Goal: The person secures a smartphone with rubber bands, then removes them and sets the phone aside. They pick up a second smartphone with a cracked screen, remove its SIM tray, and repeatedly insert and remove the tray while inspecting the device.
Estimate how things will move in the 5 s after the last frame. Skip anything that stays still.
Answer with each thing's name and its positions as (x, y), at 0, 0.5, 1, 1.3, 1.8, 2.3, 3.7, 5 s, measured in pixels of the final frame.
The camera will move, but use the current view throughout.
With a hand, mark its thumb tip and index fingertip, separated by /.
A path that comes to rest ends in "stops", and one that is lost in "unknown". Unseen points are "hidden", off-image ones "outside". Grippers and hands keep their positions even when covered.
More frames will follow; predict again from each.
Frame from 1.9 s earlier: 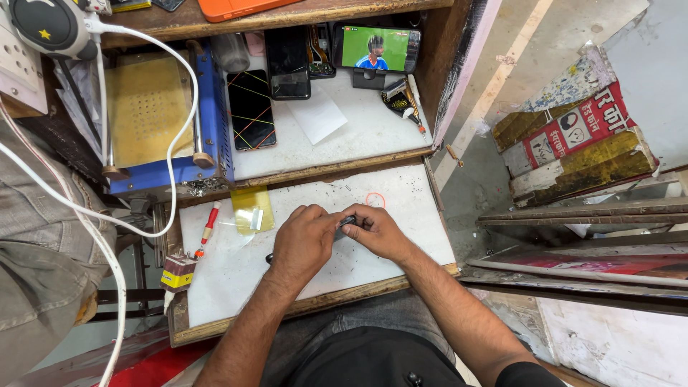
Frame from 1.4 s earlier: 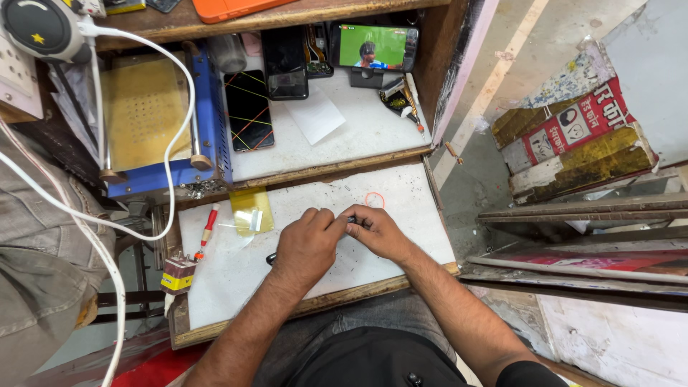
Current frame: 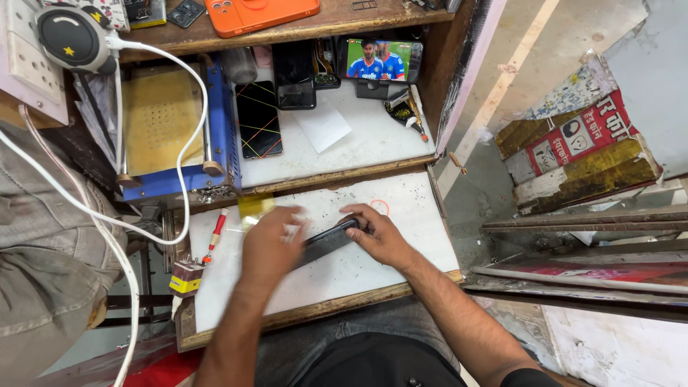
black smartphone with cracked screen: (320, 243) (326, 247) (326, 255) (327, 255) (322, 256) (321, 260) (328, 261) (324, 264)
dark smartphone with intact screen: (295, 75) (295, 75) (295, 75) (295, 75) (295, 75) (295, 75) (294, 98) (128, 300)
left hand: (304, 218)/(298, 209) (340, 220)/(336, 222) (330, 228)/(334, 225) (332, 230)/(336, 219) (338, 218)/(336, 213) (335, 202)/(332, 211) (298, 256)/(296, 248) (137, 300)/(86, 299)
right hand: (348, 233)/(343, 213) (347, 235)/(347, 196) (347, 237)/(348, 192) (349, 235)/(349, 190) (347, 232)/(347, 187) (349, 242)/(355, 196) (298, 98)/(299, 99) (337, 229)/(323, 214)

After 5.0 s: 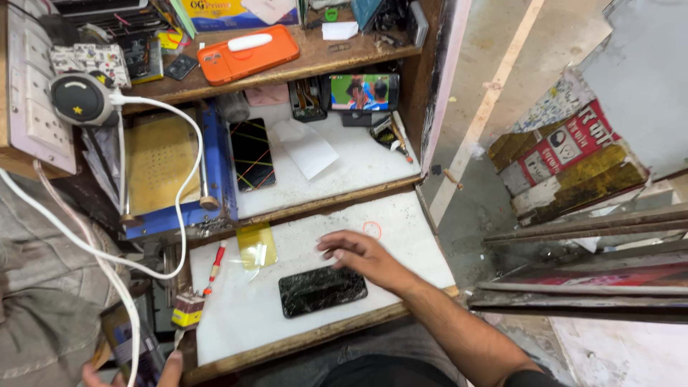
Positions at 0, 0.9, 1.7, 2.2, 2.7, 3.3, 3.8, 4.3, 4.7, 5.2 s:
black smartphone with cracked screen: (323, 289) (321, 289) (323, 288) (323, 288) (333, 286) (331, 245) (342, 252) (353, 255) (328, 274) (325, 288)
orange-red rubber band: (371, 230) (371, 230) hidden hidden (376, 231) (352, 139) stops
left hand: (141, 338)/(91, 340) (48, 289)/(25, 307) unknown
right hand: (333, 254)/(320, 239) (358, 305)/(336, 264) (340, 271)/(352, 259) (342, 246)/(344, 244) (383, 241)/(384, 237) (360, 189)/(351, 179) (342, 222)/(332, 221) (363, 234)/(355, 228) (363, 263)/(350, 256) (357, 261)/(347, 260)

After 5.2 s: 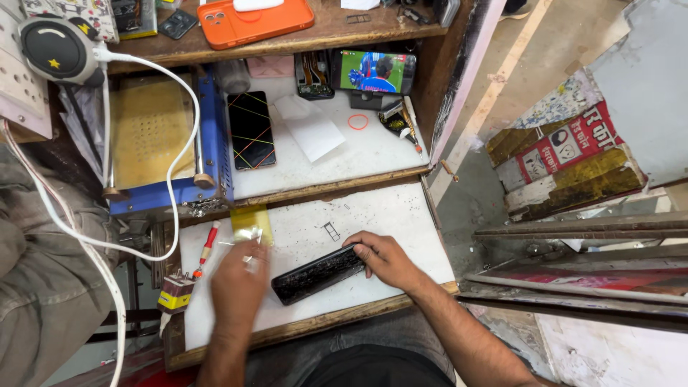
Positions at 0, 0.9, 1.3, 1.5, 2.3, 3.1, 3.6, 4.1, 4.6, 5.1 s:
black smartphone with cracked screen: (318, 274) (314, 272) (317, 273) (324, 267) (311, 272) (315, 265) (316, 264) (316, 264) (318, 261) (322, 260)
left hand: (263, 245)/(257, 237) (272, 252)/(258, 244) (288, 245)/(277, 248) (326, 258)/(318, 251) (346, 257)/(346, 250) (337, 250)/(344, 239) (341, 249)/(343, 241) (334, 247)/(343, 238) (345, 243)/(345, 235) (300, 228)/(301, 223)

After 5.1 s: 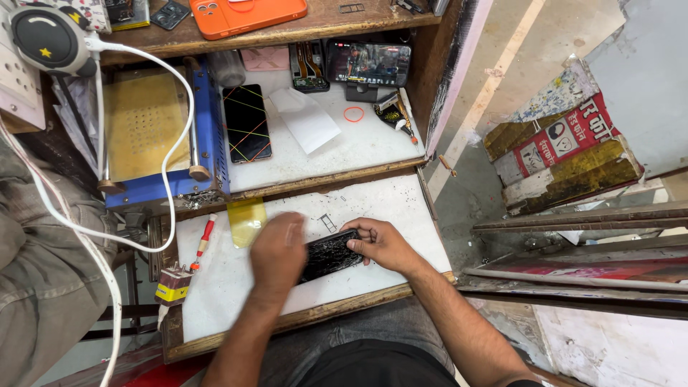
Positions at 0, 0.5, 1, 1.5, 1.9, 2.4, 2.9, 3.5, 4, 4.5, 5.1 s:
black smartphone with cracked screen: (320, 256) (317, 263) (309, 251) (329, 246) (332, 249) (330, 246) (326, 244) (329, 251) (340, 251) stops
left hand: (298, 223)/(299, 218) (235, 228)/(230, 224) (273, 271)/(275, 267) (311, 253)/(311, 246) (317, 248)/(312, 238) (313, 243)/(310, 235) (308, 232)/(306, 226) (316, 239)/(313, 231) (328, 246)/(327, 240) (330, 238)/(331, 234) (325, 239)/(324, 229)
right hand: (349, 244)/(341, 233) (352, 251)/(346, 241) (346, 249)/(345, 245) (341, 225)/(329, 229) (349, 224)/(338, 231) (342, 222)/(330, 231) (338, 217)/(328, 226) (333, 226)/(324, 224) (344, 240)/(336, 231) (341, 228)/(338, 230) (346, 221)/(344, 226)

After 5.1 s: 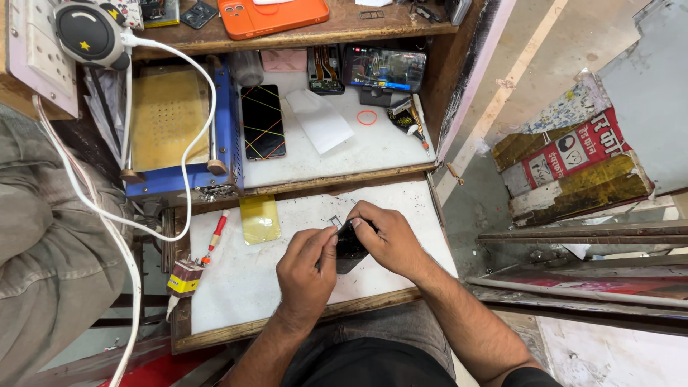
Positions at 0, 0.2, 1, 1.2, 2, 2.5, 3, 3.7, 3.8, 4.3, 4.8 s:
black smartphone with cracked screen: (348, 247) (353, 245) (350, 244) (347, 246) (348, 245) (349, 249) (339, 241) (303, 257) (305, 257) (309, 256) (315, 251)
left hand: (334, 238)/(334, 228) (340, 236)/(339, 226) (336, 228)/(336, 219) (336, 227)/(334, 219) (340, 220)/(339, 213) (302, 236)/(300, 229) (263, 245)/(252, 232) (283, 237)/(275, 241) (287, 234)/(278, 238) (295, 234)/(282, 239) (307, 228)/(290, 231)
right hand: (356, 222)/(353, 226) (355, 222)/(352, 227) (352, 217)/(348, 218) (348, 217)/(345, 218) (351, 211)/(349, 213) (371, 222)/(366, 227) (377, 215)/(361, 217) (352, 267)/(339, 255) (354, 270)/(340, 256) (357, 271)/(340, 255) (348, 262)/(330, 245)

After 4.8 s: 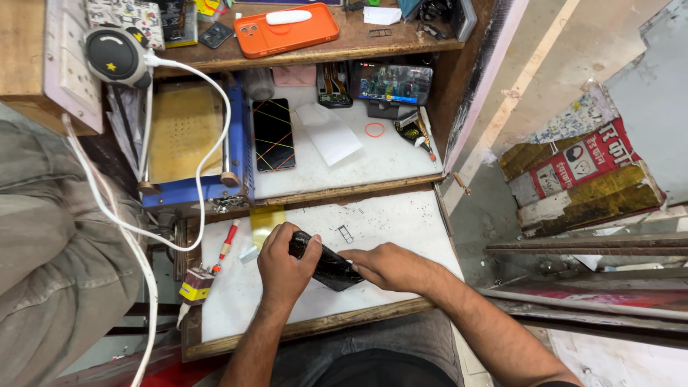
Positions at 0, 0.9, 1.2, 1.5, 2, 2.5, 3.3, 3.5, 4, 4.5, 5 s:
black smartphone with cracked screen: (324, 261) (322, 252) (333, 238) (333, 237) (331, 238) (334, 239) (338, 234) (336, 235) (337, 236) (336, 237) (321, 260)
dark smartphone with intact screen: hidden hidden hidden hidden hidden (203, 234) (240, 285) (240, 291) (241, 282) (226, 278) (233, 279)
small red screwdriver: (227, 245) (227, 245) (227, 245) (227, 245) (227, 245) (227, 245) (227, 245) (226, 244) (245, 248) (261, 248) hidden
left hand: (316, 238)/(299, 241) (162, 246)/(110, 209) (80, 224)/(50, 176) (63, 174)/(52, 132) (26, 146)/(54, 108) (176, 253)/(219, 234) (243, 290)/(211, 272) (226, 262)/(210, 255) (256, 265)/(231, 248) (265, 259)/(246, 242) (333, 262)/(305, 227)
right hand: (356, 272)/(338, 255) (350, 256)/(339, 255) (359, 243)/(344, 246) (360, 240)/(345, 244) (358, 241)/(343, 242) (361, 241)/(346, 245) (366, 239)/(347, 237) (365, 240)/(347, 238) (364, 241)/(346, 239) (364, 243)/(346, 240) (352, 273)/(341, 257)

